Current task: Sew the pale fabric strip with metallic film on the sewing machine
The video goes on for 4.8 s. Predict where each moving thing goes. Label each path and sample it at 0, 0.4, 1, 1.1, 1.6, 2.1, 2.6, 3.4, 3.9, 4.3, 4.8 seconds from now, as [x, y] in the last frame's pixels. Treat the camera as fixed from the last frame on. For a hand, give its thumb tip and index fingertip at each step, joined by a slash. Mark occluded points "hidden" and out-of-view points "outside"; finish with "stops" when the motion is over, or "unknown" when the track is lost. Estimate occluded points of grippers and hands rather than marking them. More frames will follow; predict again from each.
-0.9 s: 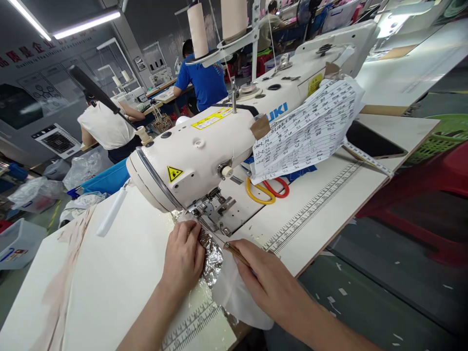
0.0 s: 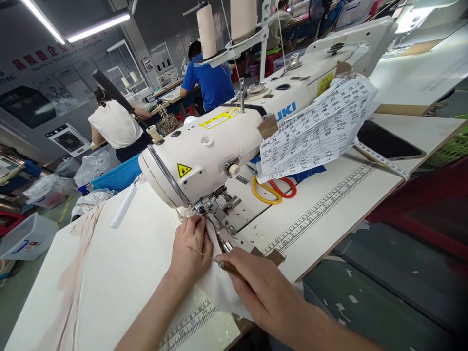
pale sheer fabric piece: [221, 278] [216, 270] [214, 259] [214, 259] [214, 261] [214, 259] [212, 257] [235, 283] [238, 286] [238, 281] [236, 280]
wooden-handled awl: [222, 264] [234, 264] hidden hidden hidden hidden hidden [258, 289] [265, 289] [255, 283] [250, 278]
left hand: [203, 232]/[209, 219] [198, 220]/[202, 221] [198, 222]/[202, 221] [198, 221]/[202, 221] [200, 221]/[203, 222] [199, 221]/[203, 221] [196, 222]/[200, 221] [202, 233]/[214, 227] [211, 240]/[217, 223] [212, 239]/[216, 222] [216, 244]/[218, 227]
right hand: [235, 268]/[216, 261] [242, 272]/[227, 262] [232, 242]/[223, 235] [232, 242]/[222, 235] [230, 242]/[220, 233] [231, 242]/[221, 233] [231, 242]/[223, 235] [276, 296]/[256, 293] [293, 299]/[259, 283] [282, 294]/[251, 276] [276, 290]/[247, 275]

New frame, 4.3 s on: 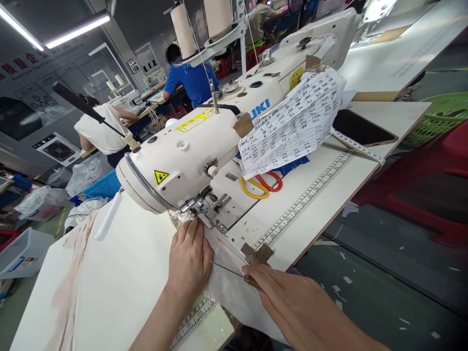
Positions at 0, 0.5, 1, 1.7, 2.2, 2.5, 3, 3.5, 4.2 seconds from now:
pale sheer fabric piece: [230, 279] [228, 278] [228, 274] [214, 261] [217, 255] [212, 244] [197, 233] [194, 230] [188, 224]
wooden-handled awl: [247, 279] [242, 274] [236, 266] [223, 253] [230, 259] [246, 249] [249, 248] [248, 248] [242, 245]
left hand: [204, 239]/[207, 222] [207, 244]/[209, 227] [209, 248]/[210, 228] [195, 237]/[199, 219] [207, 247]/[210, 228] [210, 247]/[210, 230] [209, 251]/[212, 231] [209, 250]/[212, 230] [203, 240]/[205, 222]
right hand: [273, 286]/[243, 272] [267, 283]/[238, 271] [260, 275]/[238, 270] [239, 260]/[224, 255] [247, 265]/[232, 265] [254, 255]/[240, 252] [255, 251]/[243, 250] [254, 252]/[242, 251] [241, 249]/[228, 237]

